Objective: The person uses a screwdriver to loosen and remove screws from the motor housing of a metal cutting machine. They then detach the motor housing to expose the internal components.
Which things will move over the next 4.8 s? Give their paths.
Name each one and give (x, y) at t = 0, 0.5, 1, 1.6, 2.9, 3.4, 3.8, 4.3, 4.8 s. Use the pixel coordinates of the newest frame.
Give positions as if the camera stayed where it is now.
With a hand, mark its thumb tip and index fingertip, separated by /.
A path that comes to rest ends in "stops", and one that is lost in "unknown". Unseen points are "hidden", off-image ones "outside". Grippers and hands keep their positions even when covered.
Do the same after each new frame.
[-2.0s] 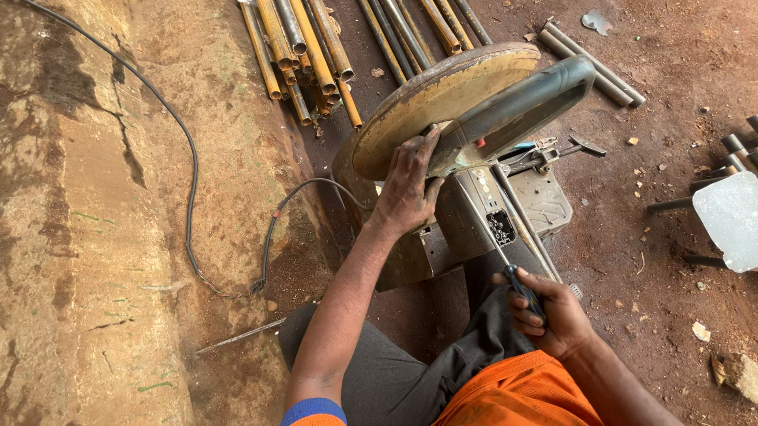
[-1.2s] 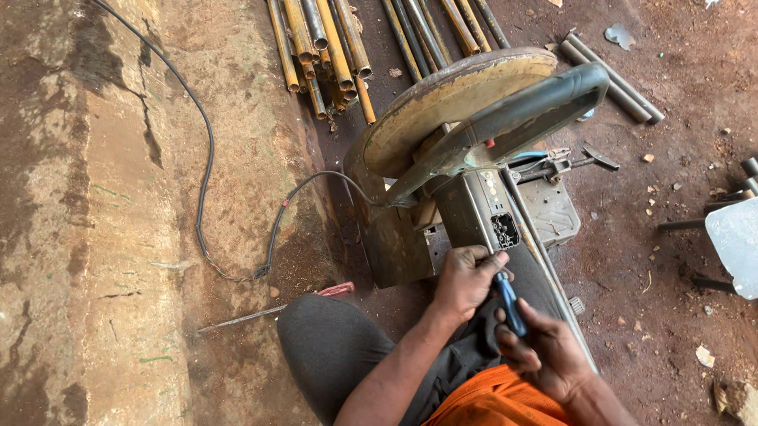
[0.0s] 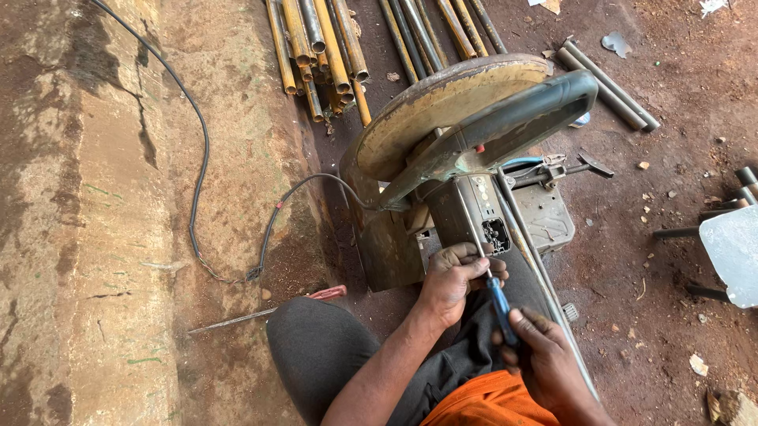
blue-handled screwdriver: (487, 267) (482, 273) (480, 268) (483, 269) (471, 272) (485, 278) (485, 278) (485, 273) (482, 270)
left hand: (485, 260)/(492, 253) (482, 253)/(489, 248) (494, 271)/(483, 284) (491, 273)/(490, 275) (483, 271)/(481, 275) (495, 272)/(486, 280) (496, 270)/(488, 277) (495, 266)/(487, 274) (489, 266)/(487, 272)
right hand: (514, 312)/(503, 318) (507, 321)/(483, 320) (481, 330)/(505, 326) (489, 329)/(512, 325) (479, 339)/(486, 336) (498, 323)/(488, 324) (497, 320)/(486, 320) (500, 316)/(487, 313) (481, 333)/(500, 320)

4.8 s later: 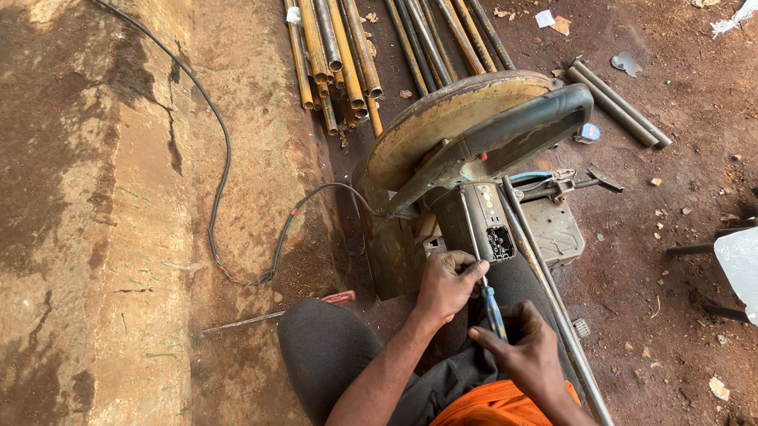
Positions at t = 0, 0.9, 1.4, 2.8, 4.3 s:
right hand: (479, 333)/(499, 322) (488, 336)/(498, 333) (479, 334)/(478, 333) (501, 332)/(486, 326) (480, 340)/(489, 333)

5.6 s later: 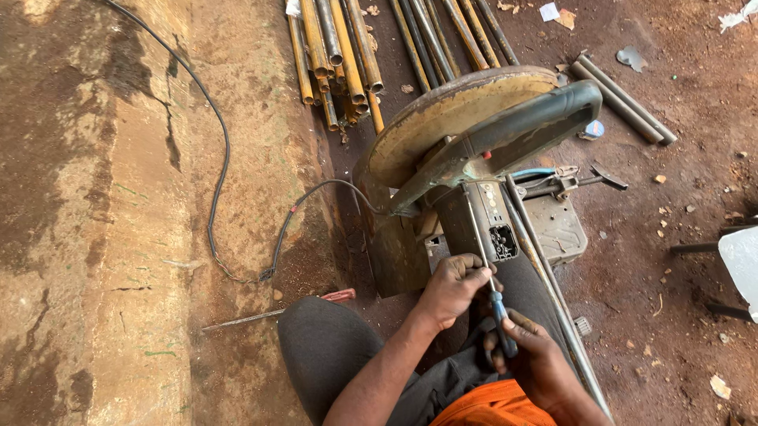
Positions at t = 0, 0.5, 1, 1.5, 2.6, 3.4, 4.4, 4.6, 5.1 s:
blue-handled screwdriver: (489, 275) (544, 293) (574, 315) (597, 330) (615, 346) (458, 318) (441, 282) stops
left hand: (491, 271)/(495, 276) (478, 194)/(459, 194) (469, 188)/(456, 201) (453, 195)/(451, 204) (463, 256)/(455, 247) (438, 300)/(444, 285) (436, 259)/(434, 271) stops
right hand: (505, 324)/(491, 320) (539, 344)/(531, 336) (568, 370)/(557, 360) (586, 375)/(574, 365) (596, 386)/(592, 372) (475, 345)/(469, 344) (454, 307)/(441, 303) stops

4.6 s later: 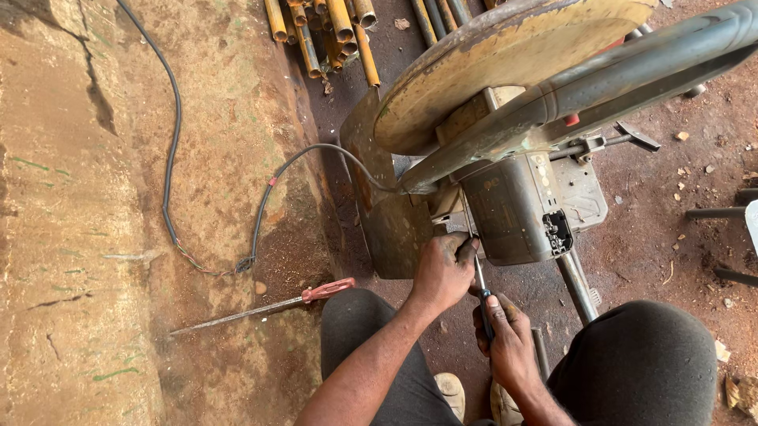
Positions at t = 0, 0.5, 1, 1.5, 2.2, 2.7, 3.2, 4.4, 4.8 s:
blue-handled screwdriver: (478, 272) (478, 272) (476, 270) (477, 270) (480, 261) (486, 251) (493, 256) (504, 277) (499, 274)
left hand: (476, 243)/(473, 261) (473, 242)/(470, 261) (475, 243)/(474, 257) (477, 247)/(480, 260) (477, 241)/(471, 247) (490, 265)/(507, 279) (502, 266)/(501, 282) stops
right hand: (492, 300)/(472, 292) (492, 299)/(472, 292) (491, 288)/(482, 301) (494, 291)/(489, 312) (495, 283)/(489, 314) (508, 294)/(499, 294) (502, 300)/(511, 293) (503, 301)/(505, 302) (510, 297)/(501, 307)

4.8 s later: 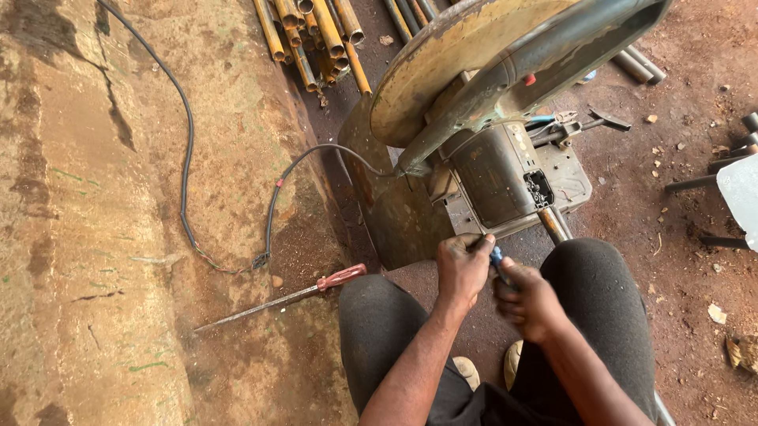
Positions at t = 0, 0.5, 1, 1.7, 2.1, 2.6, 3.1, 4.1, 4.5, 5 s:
right hand: (502, 264)/(495, 274) (500, 266)/(491, 280) (501, 267)/(497, 282) (498, 274)/(498, 280) (500, 273)/(503, 269) (501, 279)/(507, 269) (499, 283)/(509, 266) (508, 282)/(518, 262) (503, 286)/(493, 286) (507, 285)/(494, 281)

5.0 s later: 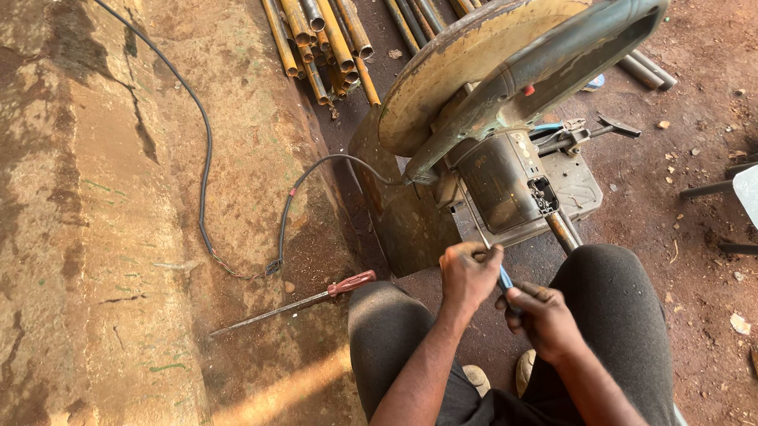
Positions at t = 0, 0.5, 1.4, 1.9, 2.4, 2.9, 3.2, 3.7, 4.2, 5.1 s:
left hand: (496, 251)/(492, 254) (497, 247)/(496, 251) (490, 243)/(489, 244) (491, 248)/(487, 247) (487, 254)/(485, 253) (492, 249)/(484, 253) (481, 245)/(488, 244) (488, 245)/(485, 245) (489, 249)/(482, 245) (476, 253)/(482, 245)
right hand: (509, 290)/(497, 287) (513, 291)/(506, 288) (496, 301)/(499, 284) (496, 306)/(513, 295) (499, 305)/(512, 300) (497, 307)/(507, 295) (507, 296)/(492, 292) (486, 309)/(498, 289) (490, 309)/(510, 301) (509, 305)/(494, 301)

